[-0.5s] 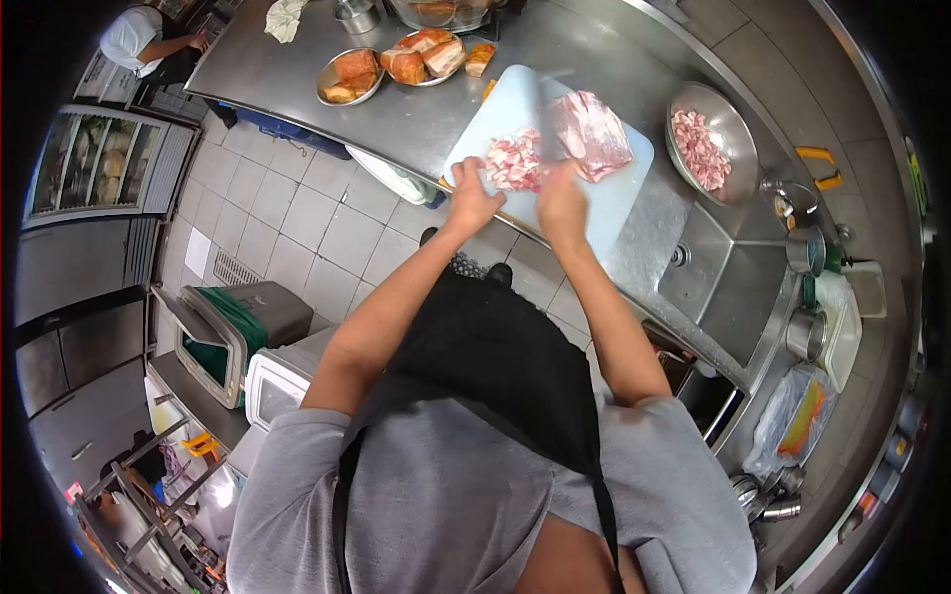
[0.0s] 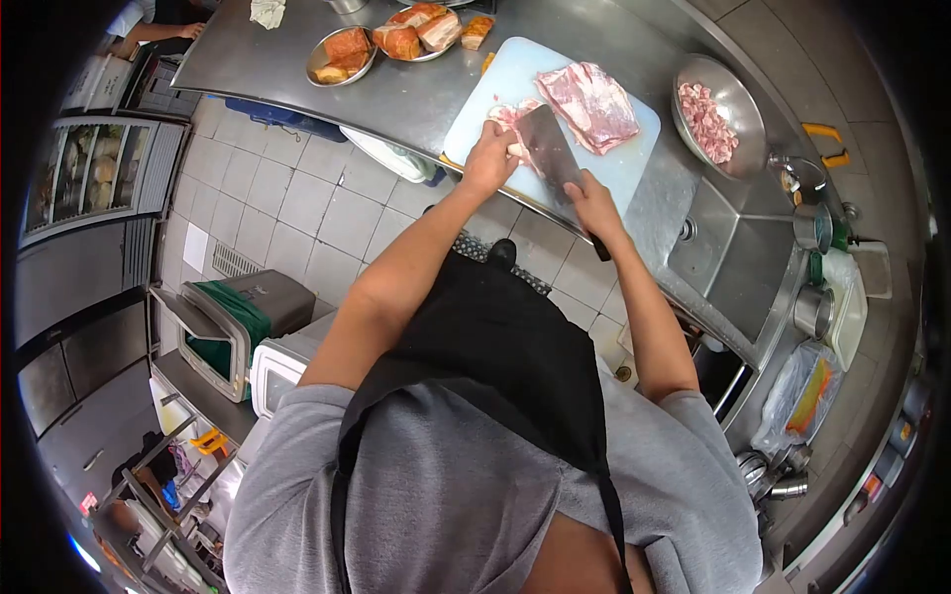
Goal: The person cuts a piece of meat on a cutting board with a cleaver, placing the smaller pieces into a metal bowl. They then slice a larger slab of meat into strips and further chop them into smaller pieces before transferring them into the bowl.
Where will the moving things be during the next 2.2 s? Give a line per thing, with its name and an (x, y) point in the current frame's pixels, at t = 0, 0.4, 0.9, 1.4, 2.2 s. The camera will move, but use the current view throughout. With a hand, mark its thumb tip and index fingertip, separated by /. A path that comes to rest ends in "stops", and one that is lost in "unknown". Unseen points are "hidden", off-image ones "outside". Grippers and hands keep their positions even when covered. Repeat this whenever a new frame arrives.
steel meat cleaver: (553, 157) (525, 138) (542, 169) (547, 185) (549, 343)
pile of chopped meat pieces: (513, 131) (513, 129) (509, 125) (516, 130) (539, 154)
left hand: (516, 160)/(513, 143) (515, 169)/(513, 145) (512, 156)/(514, 143) (498, 146)/(505, 132) (523, 221)/(537, 204)
right hand: (566, 179)/(576, 182) (542, 163)/(556, 162) (548, 195)/(562, 196) (541, 213)/(550, 217) (531, 338)/(532, 343)

